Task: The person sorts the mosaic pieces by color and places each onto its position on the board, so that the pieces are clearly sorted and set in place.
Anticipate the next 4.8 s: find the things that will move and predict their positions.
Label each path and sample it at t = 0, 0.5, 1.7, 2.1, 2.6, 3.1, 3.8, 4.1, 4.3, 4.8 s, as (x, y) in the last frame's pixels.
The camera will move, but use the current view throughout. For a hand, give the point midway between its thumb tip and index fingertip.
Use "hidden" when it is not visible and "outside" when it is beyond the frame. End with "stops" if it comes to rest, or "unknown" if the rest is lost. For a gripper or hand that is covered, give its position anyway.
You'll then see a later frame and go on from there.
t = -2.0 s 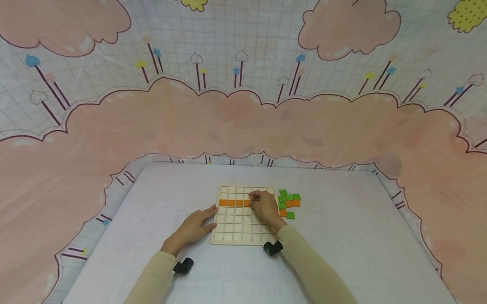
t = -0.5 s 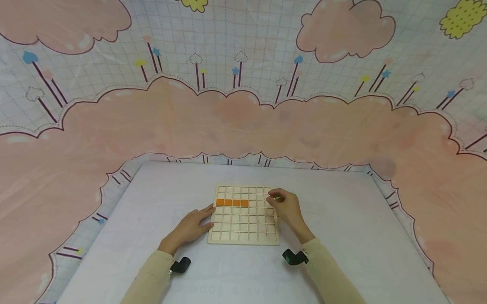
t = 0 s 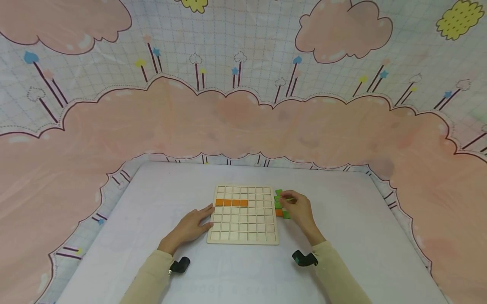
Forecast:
orange square tile: hidden hidden (285, 204) (286, 205) (286, 206) (282, 203) (267, 203) (260, 201) (255, 200) (252, 202)
right hand: (275, 197) (280, 199) (281, 204) (281, 205) (283, 205) (278, 202) (264, 203) (257, 201) (251, 199) (248, 200)

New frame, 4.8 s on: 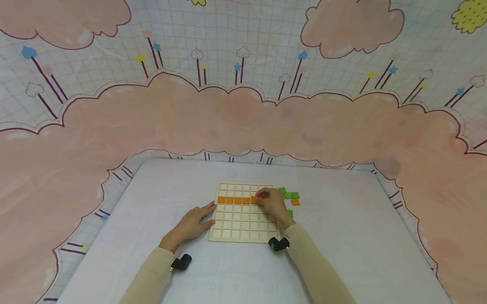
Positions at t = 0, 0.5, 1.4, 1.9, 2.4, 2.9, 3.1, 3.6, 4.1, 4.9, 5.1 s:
right hand: (251, 198) (250, 200) (258, 199) (271, 199) (283, 199) (291, 199) (291, 200) stops

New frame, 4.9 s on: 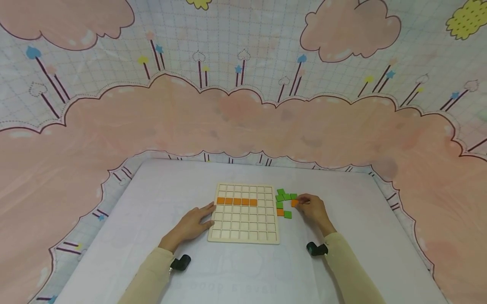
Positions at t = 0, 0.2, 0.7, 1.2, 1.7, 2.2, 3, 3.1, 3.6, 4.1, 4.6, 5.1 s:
orange square tile: (294, 203) (295, 203) (292, 203) (282, 201) (271, 202) (264, 202) stops
right hand: (292, 203) (293, 203) (289, 201) (280, 198) (268, 200) (261, 200) (259, 201) (259, 201) (260, 197) (271, 194) (281, 200) (280, 206)

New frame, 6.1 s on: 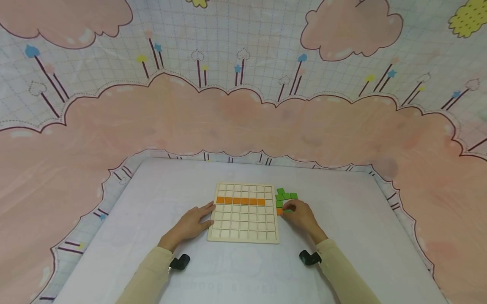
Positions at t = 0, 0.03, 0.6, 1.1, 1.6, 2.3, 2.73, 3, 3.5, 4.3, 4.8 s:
orange square tile: (280, 212) (280, 212) (280, 212) (282, 208) (280, 203) (271, 202) stops
right hand: (277, 211) (277, 211) (277, 212) (279, 207) (277, 201) (269, 200) (266, 199) (266, 200) (269, 199) (283, 210) (285, 213)

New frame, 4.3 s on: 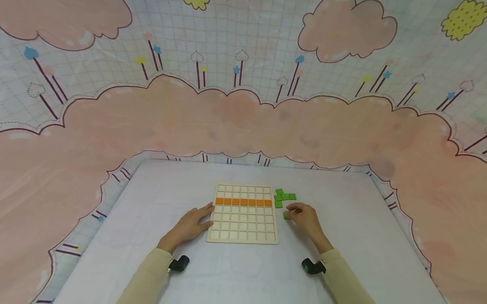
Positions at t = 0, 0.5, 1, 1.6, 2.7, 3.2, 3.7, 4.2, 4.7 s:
green square tile: (286, 215) (286, 215) (287, 215) (286, 215) (258, 208) (244, 207) (230, 207) (219, 206) (218, 208)
right hand: (281, 211) (283, 213) (283, 215) (284, 212) (256, 206) (241, 205) (227, 204) (216, 204) (215, 205)

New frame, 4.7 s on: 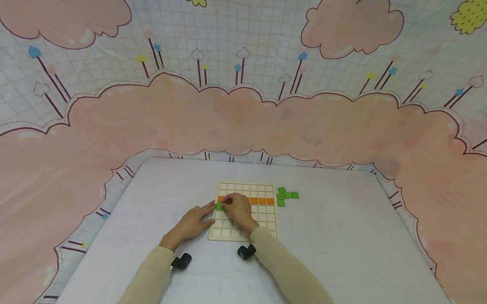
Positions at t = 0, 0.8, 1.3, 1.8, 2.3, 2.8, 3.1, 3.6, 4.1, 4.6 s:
right hand: (217, 204) (224, 199) (238, 197) (256, 196) (272, 195) (286, 193) (289, 192) (292, 192) (291, 195) (292, 196)

